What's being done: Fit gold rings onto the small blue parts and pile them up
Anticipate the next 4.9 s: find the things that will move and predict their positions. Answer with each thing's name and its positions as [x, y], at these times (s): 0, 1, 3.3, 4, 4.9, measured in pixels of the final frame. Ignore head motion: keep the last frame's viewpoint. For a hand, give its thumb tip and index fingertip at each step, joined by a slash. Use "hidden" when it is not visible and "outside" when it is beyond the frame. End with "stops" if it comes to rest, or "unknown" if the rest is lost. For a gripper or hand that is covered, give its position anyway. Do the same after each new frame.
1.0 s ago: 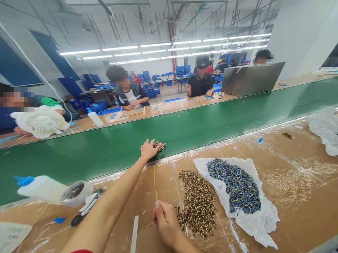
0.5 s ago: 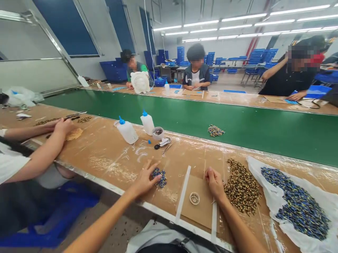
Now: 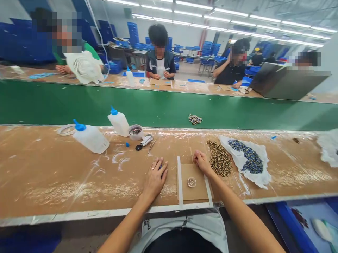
white cloth holding small blue parts: [247, 158] [247, 158] [246, 150] [244, 149] [242, 148]
left hand: [166, 170]/[168, 163] [176, 151]/[176, 148] [240, 134]/[237, 133] [243, 135]/[241, 135] [245, 136]/[243, 135]
right hand: [193, 152]/[191, 153] [240, 159]/[240, 157] [247, 167]/[259, 158] [256, 167]/[258, 157] [255, 154]/[259, 151]

